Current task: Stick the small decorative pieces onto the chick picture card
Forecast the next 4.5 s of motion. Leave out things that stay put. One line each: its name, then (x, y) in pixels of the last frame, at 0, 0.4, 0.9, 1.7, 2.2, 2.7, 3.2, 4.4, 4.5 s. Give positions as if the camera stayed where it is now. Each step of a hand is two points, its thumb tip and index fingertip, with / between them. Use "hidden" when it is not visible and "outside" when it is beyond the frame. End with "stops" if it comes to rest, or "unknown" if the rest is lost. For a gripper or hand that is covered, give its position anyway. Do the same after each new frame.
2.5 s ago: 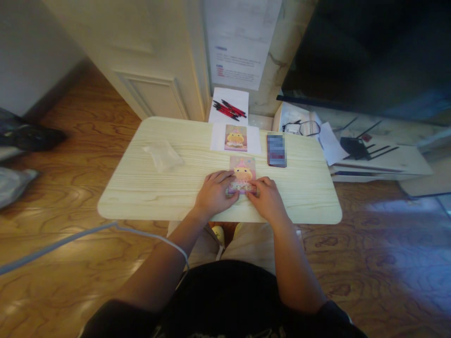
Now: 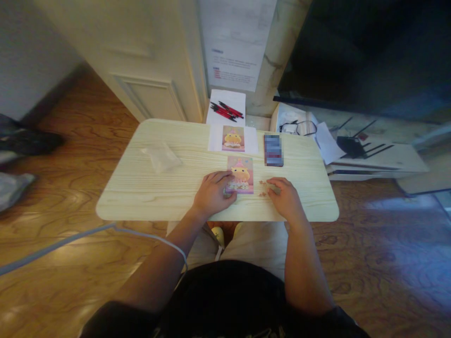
small pink decorative piece: (262, 194) (262, 194) (262, 192) (260, 191) (260, 191) (258, 191) (258, 192) (254, 186) (253, 186)
right hand: (271, 190)/(266, 182) (263, 195)/(261, 190) (262, 196)/(261, 195) (263, 196)/(260, 194) (262, 196)/(260, 193) (259, 196)/(259, 193) (259, 196)/(259, 196) (253, 188)/(255, 187) (253, 188)/(254, 187)

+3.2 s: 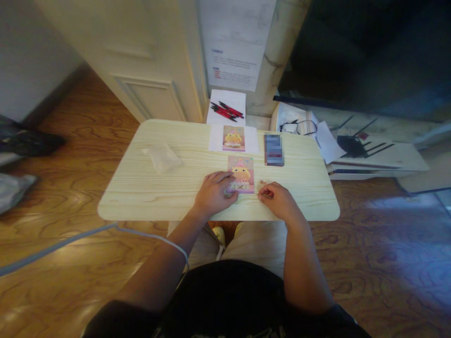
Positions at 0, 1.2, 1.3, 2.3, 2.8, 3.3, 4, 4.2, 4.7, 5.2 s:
small pink decorative piece: (259, 192) (254, 186) (254, 186) (240, 183) (234, 182) (233, 183) (250, 182) stops
left hand: (236, 193)/(238, 181) (236, 193)/(238, 180) (236, 193)/(238, 180) (225, 191)/(232, 181) (224, 189)/(230, 178) (228, 188)/(232, 180) (233, 192)/(237, 181) stops
right hand: (260, 196)/(260, 195) (254, 187)/(256, 187) (254, 187)/(255, 187) (242, 185)/(237, 182) (240, 185)/(233, 183) (236, 188)/(234, 186) (252, 186)/(252, 185) (249, 187)/(246, 185) (248, 186)/(245, 184) (253, 186)/(249, 183)

